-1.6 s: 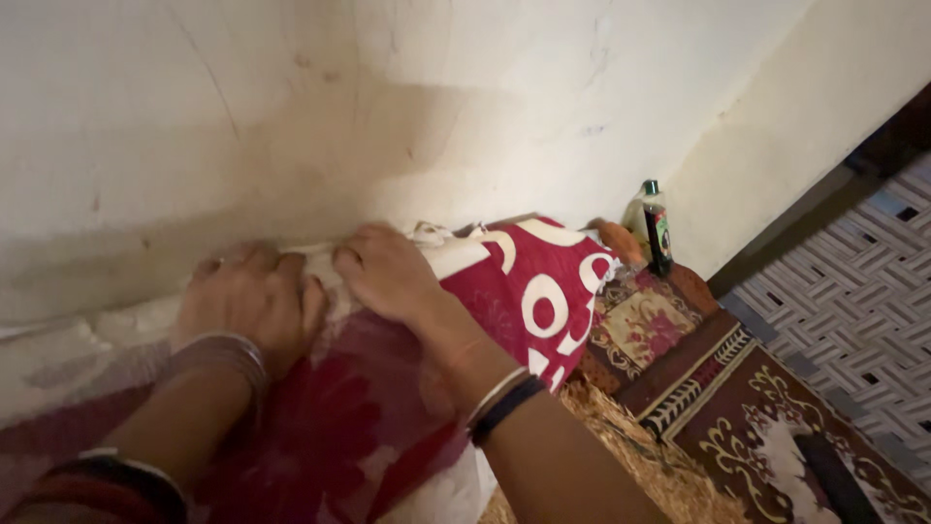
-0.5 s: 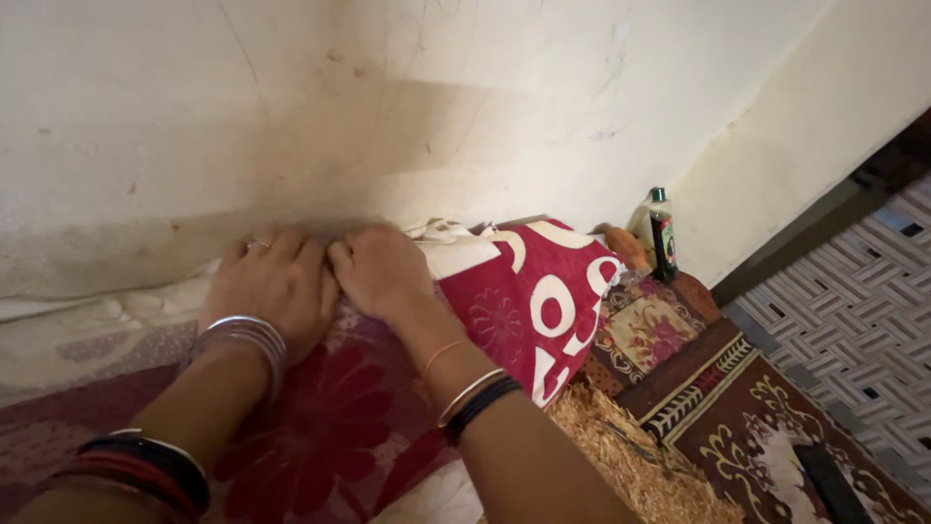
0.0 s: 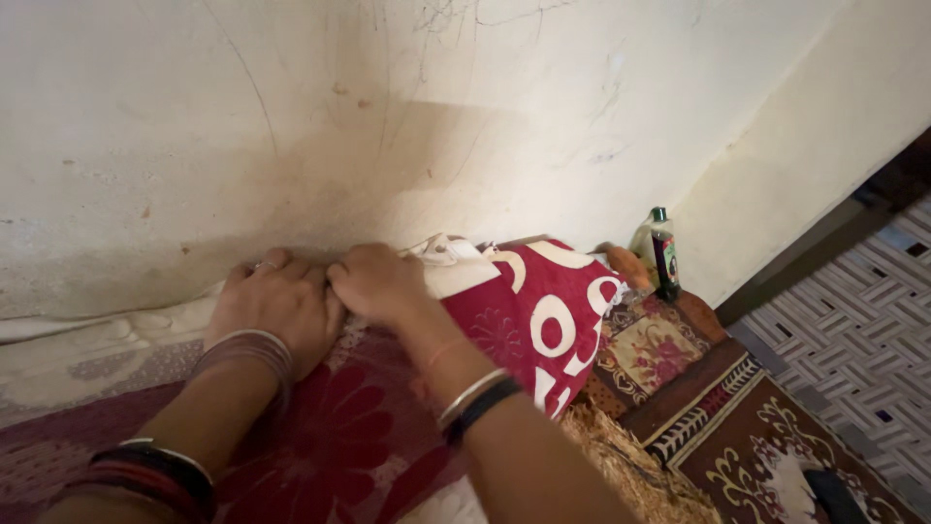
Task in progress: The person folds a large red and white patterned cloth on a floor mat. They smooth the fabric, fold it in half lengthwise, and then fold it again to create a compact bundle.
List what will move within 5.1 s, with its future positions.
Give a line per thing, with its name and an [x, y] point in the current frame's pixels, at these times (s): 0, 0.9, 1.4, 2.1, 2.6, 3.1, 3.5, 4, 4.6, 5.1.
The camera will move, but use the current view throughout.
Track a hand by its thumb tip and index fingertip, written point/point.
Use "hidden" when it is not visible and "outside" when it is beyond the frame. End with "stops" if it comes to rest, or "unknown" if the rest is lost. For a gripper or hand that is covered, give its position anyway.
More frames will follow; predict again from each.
red and white floral cloth: [320, 429] [284, 433] [288, 445] [315, 430] [311, 437] [293, 419] [18, 445] outside outside outside
left hand: [338, 290]/[316, 281] [321, 278]/[302, 281] [314, 278]/[295, 285] [309, 284]/[290, 285] [321, 276]/[302, 278] [336, 270]/[310, 268] [333, 269]/[322, 258] [326, 259]/[311, 238] [5, 260]/[41, 257] outside
right hand: [335, 266]/[349, 276] [518, 329]/[533, 337] [514, 513]/[480, 487] [547, 473]/[546, 462] [403, 348]/[404, 297] [382, 259]/[378, 238] [354, 239]/[368, 234] [363, 236]/[375, 238] [368, 234]/[375, 233] [354, 232]/[367, 227]

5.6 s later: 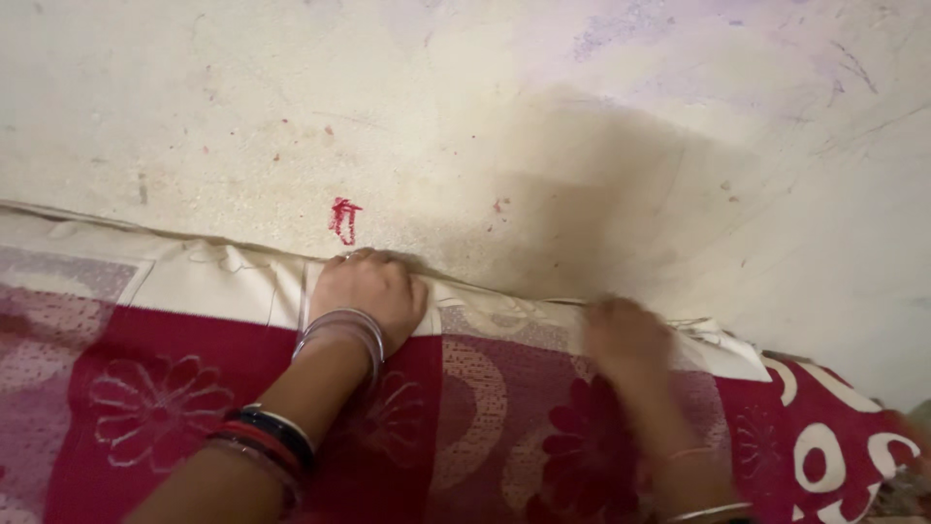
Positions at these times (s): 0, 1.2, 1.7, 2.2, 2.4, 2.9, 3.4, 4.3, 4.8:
red and white floral cloth: [407, 408] [298, 395] [309, 395] [301, 399] [288, 393] [268, 387] [221, 388] [179, 387] [55, 373]
left hand: [423, 273]/[385, 305] [243, 241]/[236, 242] [250, 234]/[242, 233] [270, 241]/[254, 245] [278, 239]/[254, 245] [288, 232]/[284, 242] [285, 247]/[278, 241] [193, 218]/[205, 225] [81, 237]/[93, 179]
right hand: [594, 305]/[598, 318] [433, 282]/[435, 287] [414, 269]/[426, 281] [374, 258]/[386, 299] [333, 261]/[365, 292] [308, 225]/[332, 261] [301, 241]/[328, 257] [316, 237]/[329, 264] [305, 226]/[321, 250]

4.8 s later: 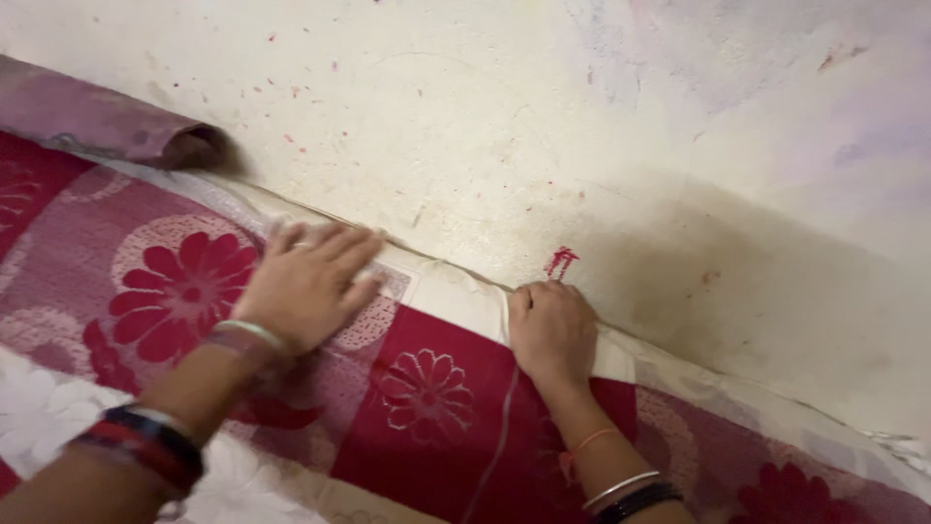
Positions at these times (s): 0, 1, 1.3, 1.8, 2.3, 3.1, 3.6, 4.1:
red and white floral cloth: [342, 386] [293, 354] [256, 360] [124, 513] outside outside outside outside
left hand: [378, 283]/[378, 237] [222, 238]/[207, 238] [206, 232]/[192, 224] [87, 434]/[83, 365] outside outside outside outside
right hand: [526, 289]/[526, 309] [518, 288]/[522, 287] [516, 303]/[521, 300] [318, 475]/[368, 419] outside outside outside outside

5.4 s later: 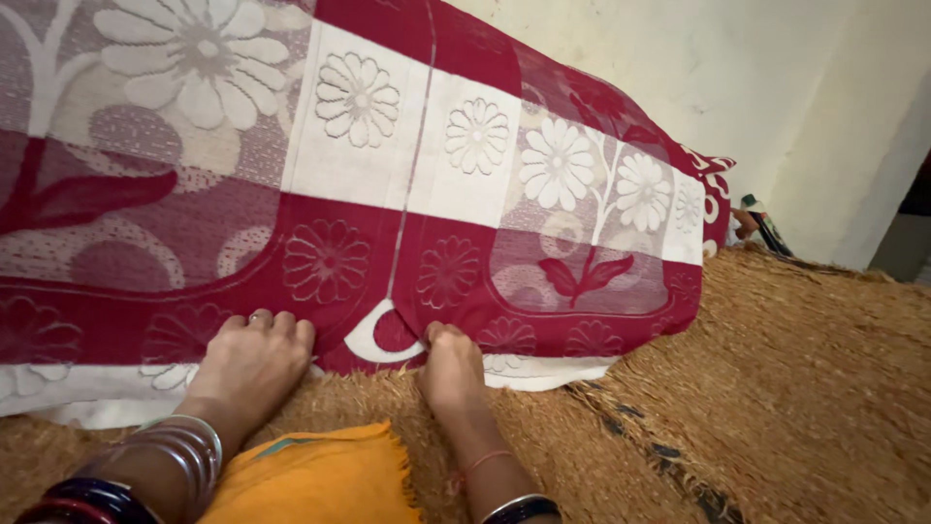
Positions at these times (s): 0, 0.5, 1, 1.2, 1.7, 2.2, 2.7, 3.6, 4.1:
red and white floral cloth: [320, 189] [329, 185] [378, 209] [398, 218] [411, 211] [397, 206] [425, 211] [438, 229] [437, 214]
left hand: [286, 352]/[284, 342] [300, 369]/[288, 352] [455, 337]/[437, 352] [437, 333]/[421, 335] [430, 344]/[425, 338] [440, 346]/[429, 337] [439, 345]/[432, 337] [493, 367]/[479, 298] [476, 388]/[474, 344]
right hand: [437, 359]/[430, 334] [428, 353]/[424, 346] [456, 339]/[443, 332] [477, 359]/[468, 369] [605, 330]/[573, 310] [677, 326]/[625, 333] [725, 327]/[711, 311] [494, 336]/[537, 274] [488, 369]/[539, 322]

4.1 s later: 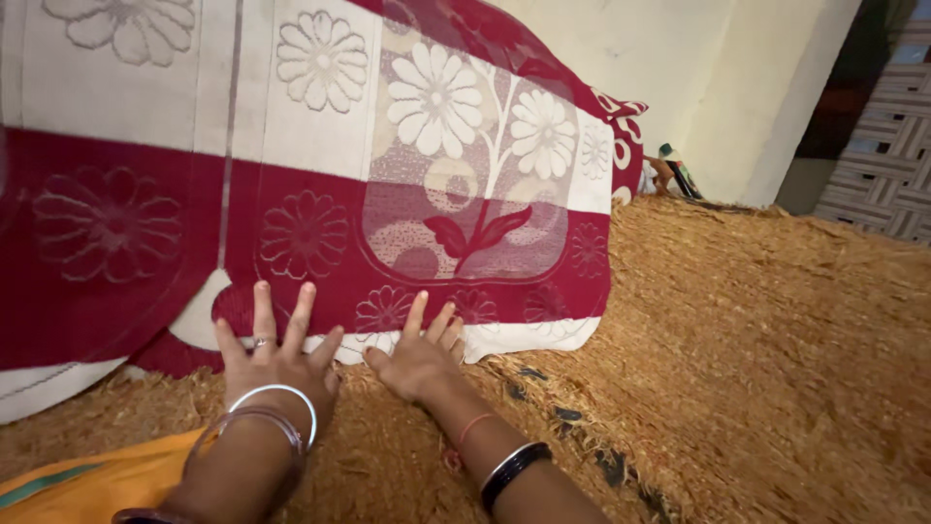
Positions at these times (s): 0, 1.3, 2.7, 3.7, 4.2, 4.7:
red and white floral cloth: [276, 167] outside outside outside outside outside
left hand: [336, 376]/[339, 323] outside outside unknown
right hand: [364, 349]/[427, 290] [364, 376]/[383, 383] outside outside outside outside

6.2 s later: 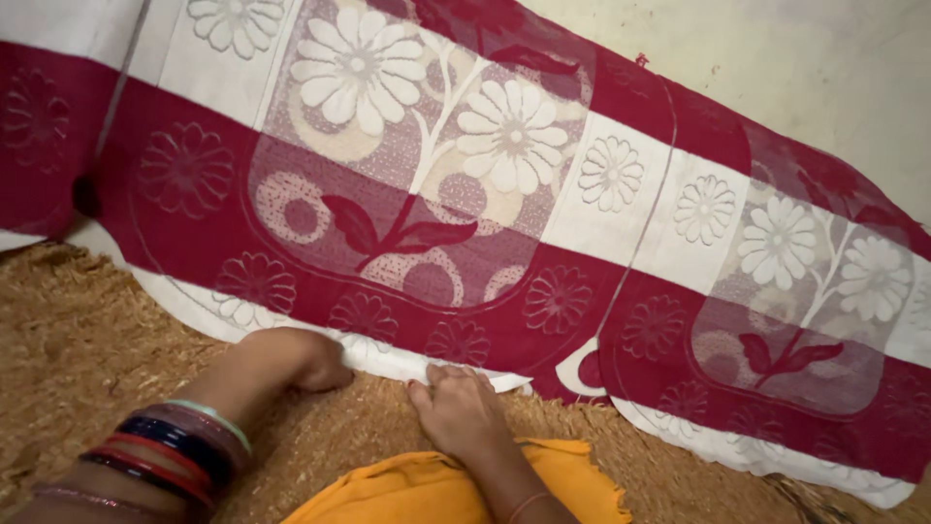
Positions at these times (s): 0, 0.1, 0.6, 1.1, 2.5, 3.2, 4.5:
red and white floral cloth: [429, 175] [430, 174] [427, 182] [443, 216] [460, 227] stops
left hand: [346, 376]/[324, 373] [355, 379]/[333, 359] [379, 381]/[380, 355] [416, 409]/[425, 375] [441, 436]/[433, 398] [591, 523]/[576, 456] outside
right hand: [411, 382]/[430, 368] [416, 384]/[432, 359] [411, 387]/[415, 372] [496, 404]/[494, 384] [637, 495]/[649, 462] [632, 510]/[627, 469] [767, 500]/[757, 469]

